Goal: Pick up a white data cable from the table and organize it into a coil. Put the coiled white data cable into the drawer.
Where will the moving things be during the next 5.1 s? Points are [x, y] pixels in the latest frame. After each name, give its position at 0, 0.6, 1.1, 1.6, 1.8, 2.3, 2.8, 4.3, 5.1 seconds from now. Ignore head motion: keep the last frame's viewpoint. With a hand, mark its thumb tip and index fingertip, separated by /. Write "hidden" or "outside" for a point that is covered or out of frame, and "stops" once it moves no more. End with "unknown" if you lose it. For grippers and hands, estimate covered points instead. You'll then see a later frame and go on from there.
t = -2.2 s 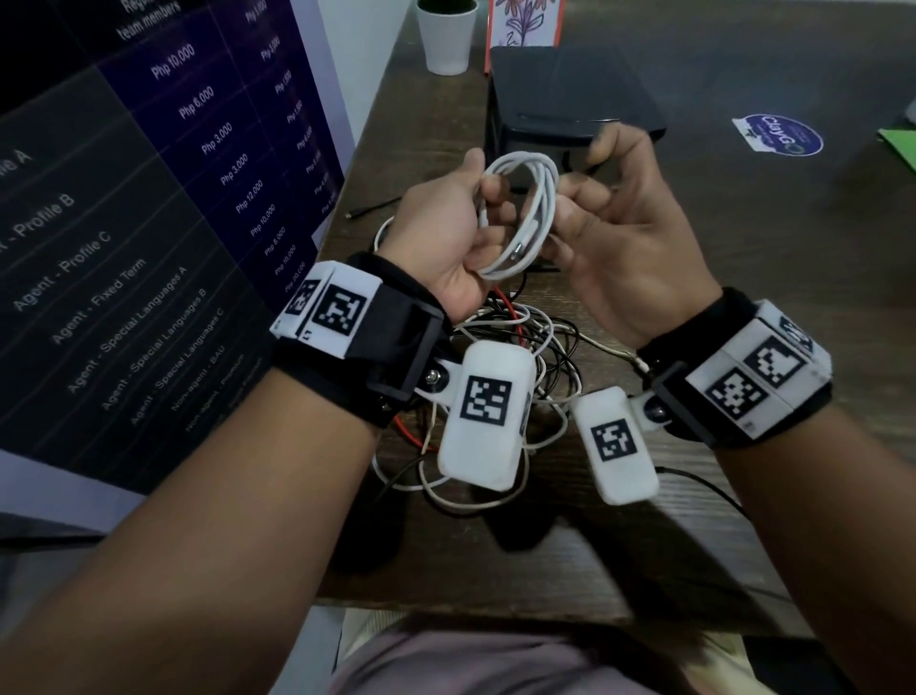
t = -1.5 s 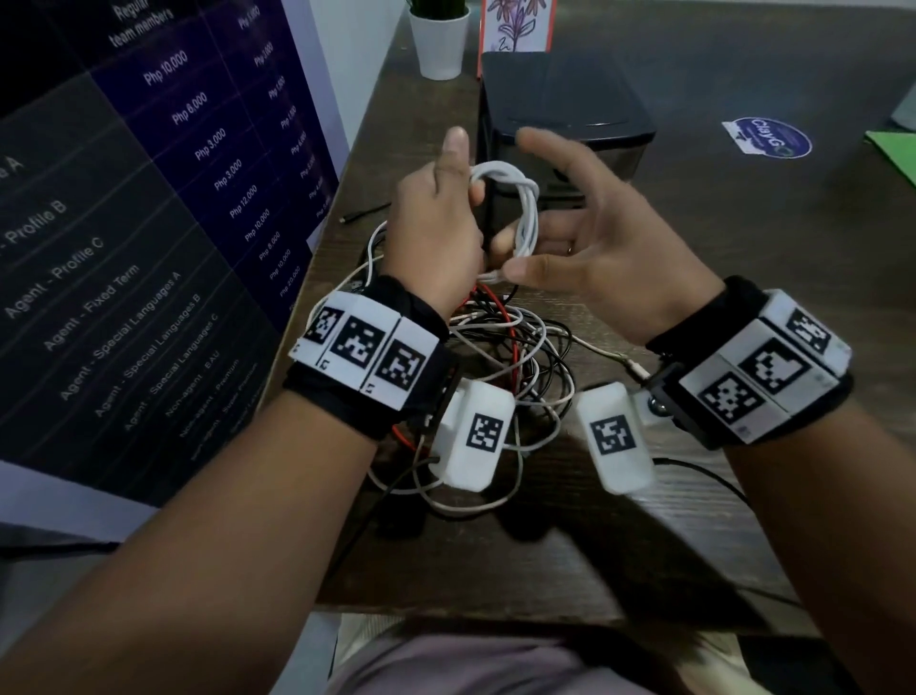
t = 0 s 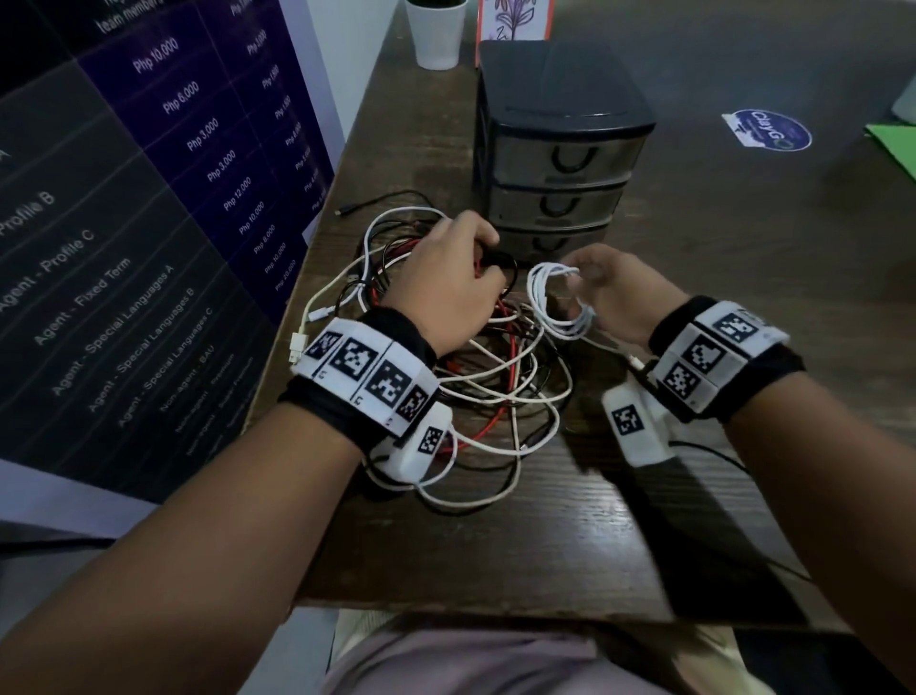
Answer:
white data cable: [558, 301] [541, 305] [553, 320] [576, 335] [564, 245] [536, 253] [528, 242] hidden hidden
translucent plastic drawer: [547, 242] [546, 240] [559, 259] [542, 281] stops
tangle of red, black and white cables: [465, 358] [464, 359] [464, 359] [464, 359] [464, 359] [464, 359] [464, 359] [452, 364] [484, 404]
left hand: [496, 264]/[496, 237] [495, 303]/[492, 281] [493, 302]/[491, 283] [491, 302]/[490, 283] [491, 304]/[490, 285] [492, 304]/[490, 282] [492, 301]/[490, 281] [432, 333]/[444, 307] [445, 354]/[480, 313]
right hand: [572, 277]/[560, 266] [542, 279]/[546, 235] [557, 298]/[554, 264] [575, 298]/[562, 286] [578, 213]/[595, 228] [565, 238]/[560, 242] [561, 248]/[550, 243] [484, 338]/[468, 324] [510, 240]/[499, 248]

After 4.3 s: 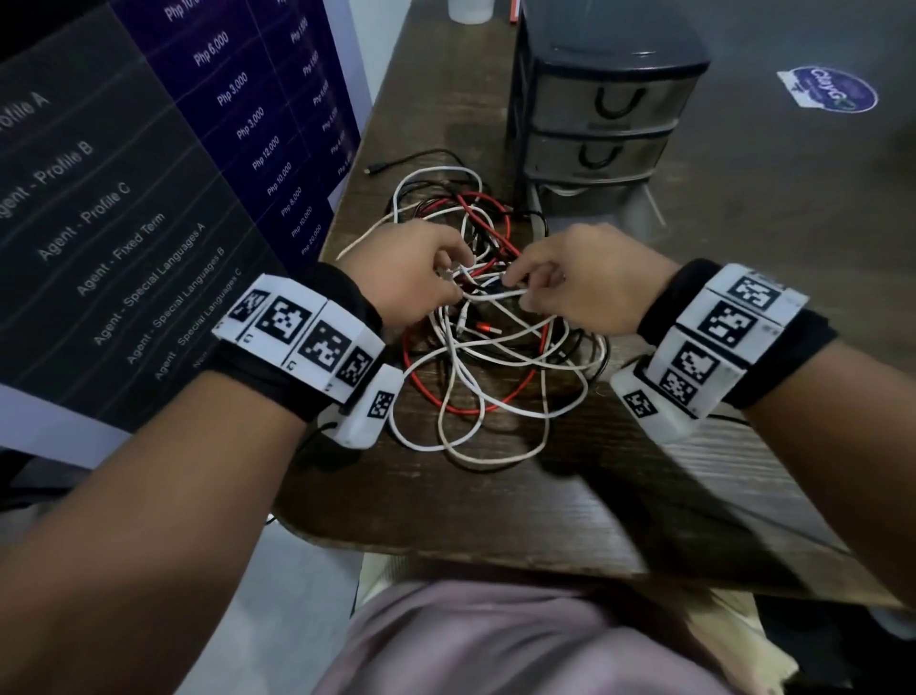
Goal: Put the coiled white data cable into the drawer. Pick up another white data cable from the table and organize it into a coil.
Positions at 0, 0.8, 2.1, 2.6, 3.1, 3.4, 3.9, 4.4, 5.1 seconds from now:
white data cable: [494, 380] [494, 380] [494, 380] [506, 361] [501, 346] [500, 346] [493, 237] [548, 129] [583, 94]
tangle of red, black and white cables: [484, 322] [517, 360] [523, 351] [521, 346] [516, 338] [514, 338] [513, 343] [521, 348] [532, 347]
left hand: [464, 291]/[476, 265] [477, 311]/[515, 270] [474, 286]/[499, 278] [493, 187]/[490, 195] [411, 228]/[422, 195] [407, 243]/[410, 229] [420, 105]/[423, 116] [510, 12]/[538, 4] [548, 241]/[543, 250]
right hand: [517, 297]/[500, 283] [551, 191]/[538, 201] [575, 178]/[643, 223] [560, 246]/[569, 200] [575, 176]/[555, 184] [567, 218]/[548, 214] [560, 248]/[547, 238] [539, 175]/[551, 163] outside

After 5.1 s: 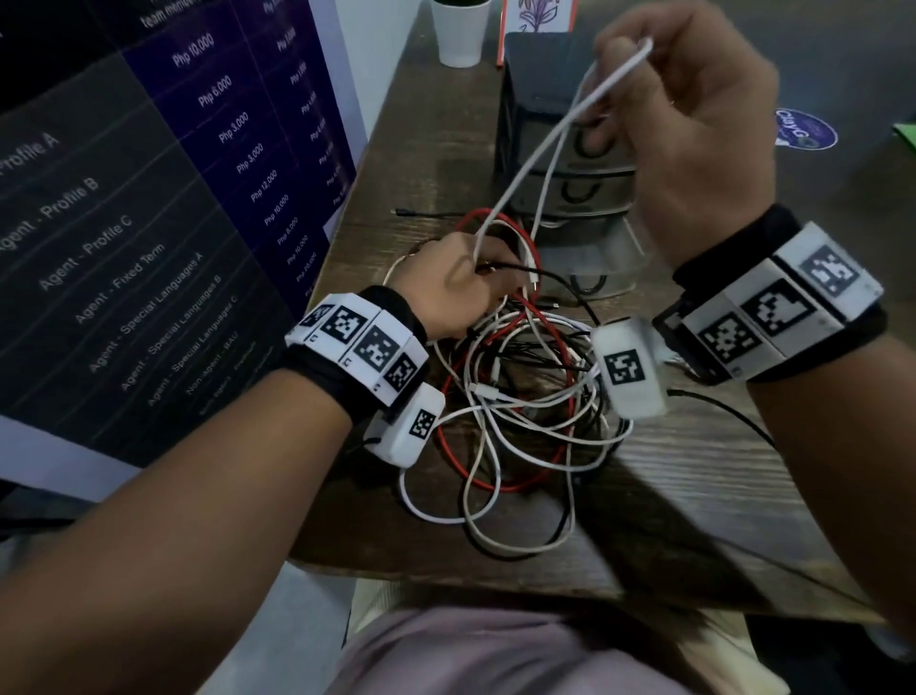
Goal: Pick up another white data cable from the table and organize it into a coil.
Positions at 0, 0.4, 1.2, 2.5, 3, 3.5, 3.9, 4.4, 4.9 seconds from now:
white data cable: [551, 158] [532, 223] [472, 238] [509, 196] [508, 185] [578, 199] [548, 197] [502, 224] [527, 216]
tangle of red, black and white cables: [518, 373] [522, 373] [523, 367] [529, 340] [529, 340] [529, 340] [530, 337] [530, 332] [528, 321]
left hand: [533, 272]/[528, 279] [539, 301]/[540, 261] [508, 249]/[493, 230] [442, 210]/[431, 191] [464, 206]/[420, 175] [545, 145]/[518, 184] [472, 72]/[470, 124] [438, 176]/[460, 108] [575, 364]/[576, 331]
right hand: [613, 47]/[604, 48] [592, 180]/[541, 96] [522, 297]/[533, 271] [607, 156]/[619, 166] [577, 121]/[593, 116] [540, 260]/[552, 242] [560, 300]/[548, 299] [585, 292]/[557, 255] [594, 274]/[585, 232]

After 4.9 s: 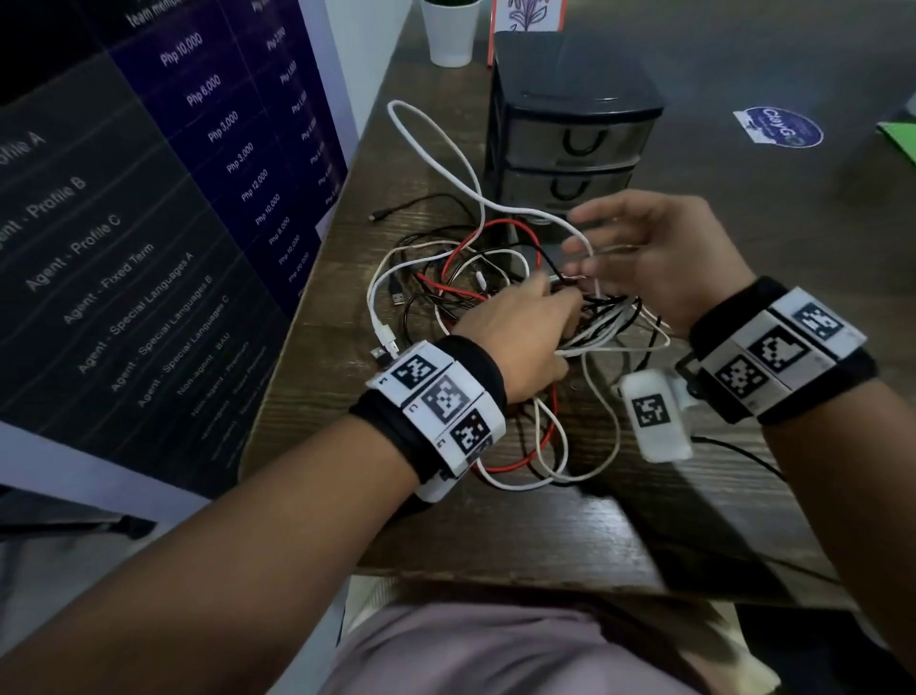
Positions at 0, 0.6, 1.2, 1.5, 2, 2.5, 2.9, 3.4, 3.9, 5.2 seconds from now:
white data cable: [515, 212] [527, 198] [522, 203] [528, 215] [519, 243] [561, 256] [549, 235] [550, 200] [549, 203] [537, 168]
tangle of red, black and white cables: [515, 315] [516, 316] [516, 316] [516, 317] [518, 321] [518, 326] [516, 329] [510, 347] [510, 347] [514, 335]
left hand: [565, 359]/[565, 326] [572, 355]/[561, 338] [563, 333]/[548, 307] [532, 327]/[550, 280] [565, 338]/[545, 317] [527, 231]/[538, 234] [488, 180]/[498, 180] [471, 243]/[488, 264] [514, 204]/[521, 201] [493, 85]/[519, 128]
right hand: [582, 270]/[572, 228] [589, 278]/[575, 239] [584, 289]/[562, 238] [575, 288]/[558, 241] [564, 256]/[553, 242] [545, 326]/[559, 318] [553, 317]/[556, 326] [593, 280]/[565, 265] [527, 240]/[540, 261] [535, 369]/[531, 338]

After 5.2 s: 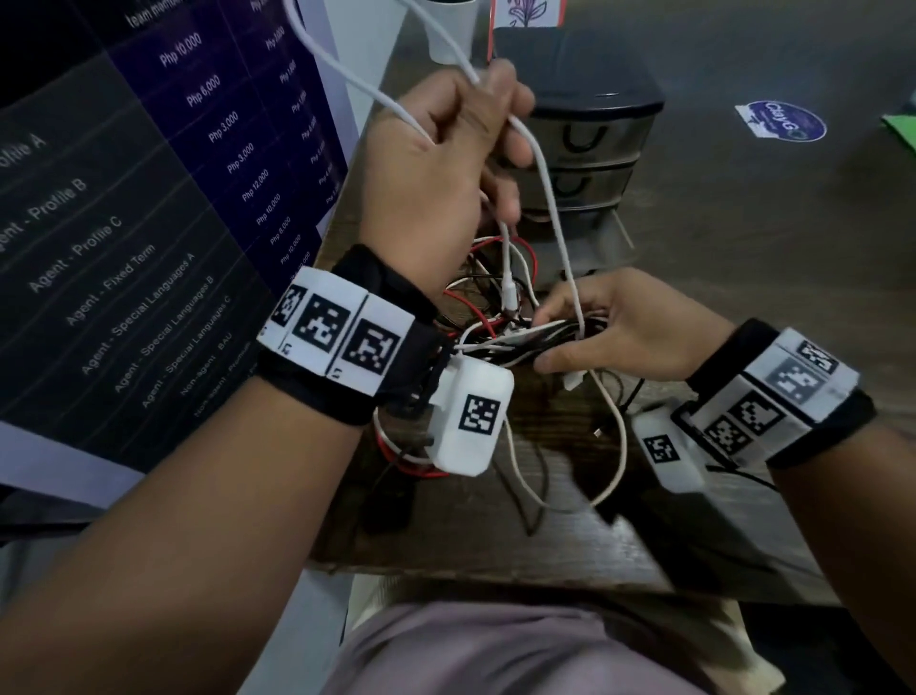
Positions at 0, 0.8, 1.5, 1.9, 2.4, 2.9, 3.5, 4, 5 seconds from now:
white data cable: [537, 165] [614, 194] [616, 133] [620, 207] [509, 220] [484, 197] [523, 286] [572, 263] [457, 189]
tangle of red, black and white cables: [515, 332] [517, 312] [534, 321] [528, 328] [516, 326] [504, 326] [516, 342] [531, 346] [515, 342]
left hand: [492, 81]/[518, 124] [590, 342]/[586, 285] [564, 363]/[584, 328] [601, 315]/[630, 325] [505, 194]/[523, 186] [406, 114]/[448, 100] [535, 303]/[539, 302] [589, 312]/[596, 308] [439, 71]/[482, 131]
right hand: [536, 367]/[533, 336] [601, 205]/[600, 255] outside/[753, 4] [636, 5]/[629, 86] [524, 333]/[521, 299] [537, 361]/[519, 308] [525, 323]/[528, 310] [547, 306]/[556, 314] [564, 358]/[532, 309]

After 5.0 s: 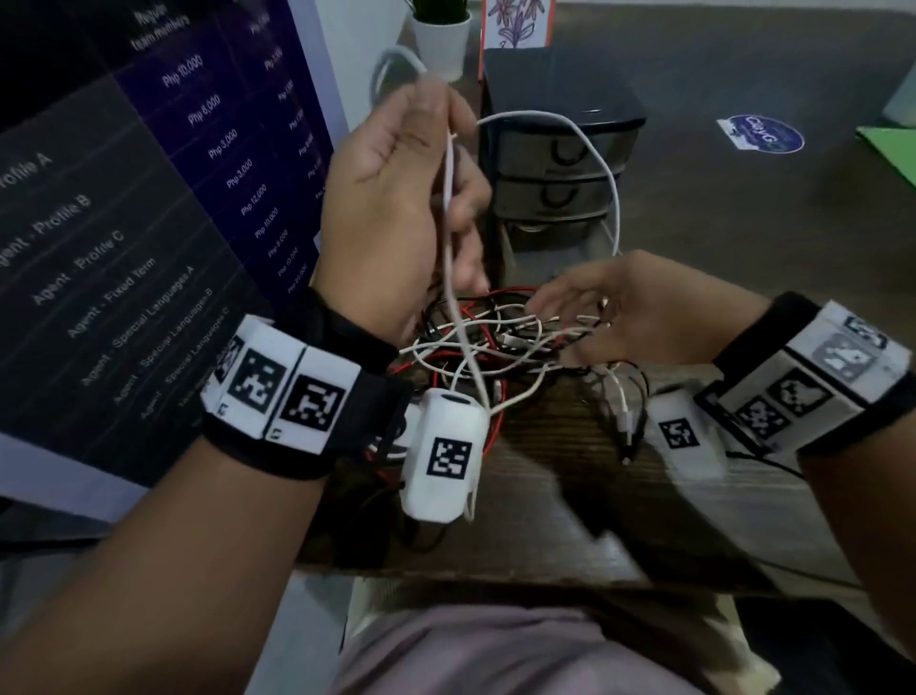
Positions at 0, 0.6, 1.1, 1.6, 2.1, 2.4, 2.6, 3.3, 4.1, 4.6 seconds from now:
white data cable: [451, 201] [526, 231] [559, 258] [562, 253] [579, 212] [544, 225] [551, 201] [482, 241] [534, 177] [549, 281]
tangle of red, black and white cables: [508, 344] [542, 358] stops
left hand: [432, 93]/[473, 147] [552, 286]/[551, 277] [554, 293]/[562, 307] [554, 307]/[564, 269] [561, 249]/[539, 280] [540, 223]/[534, 181] [533, 199]/[546, 230] [451, 65]/[531, 69] [508, 192]/[481, 280] [568, 180]/[526, 277]
right hand: [556, 361]/[524, 314] [567, 151]/[544, 138] [638, 152]/[578, 86] [587, 212]/[587, 201] [605, 147]/[597, 175] [549, 211]/[538, 216] [542, 204]/[526, 187] [467, 282]/[451, 288] [622, 117]/[592, 142] [528, 186]/[541, 200]

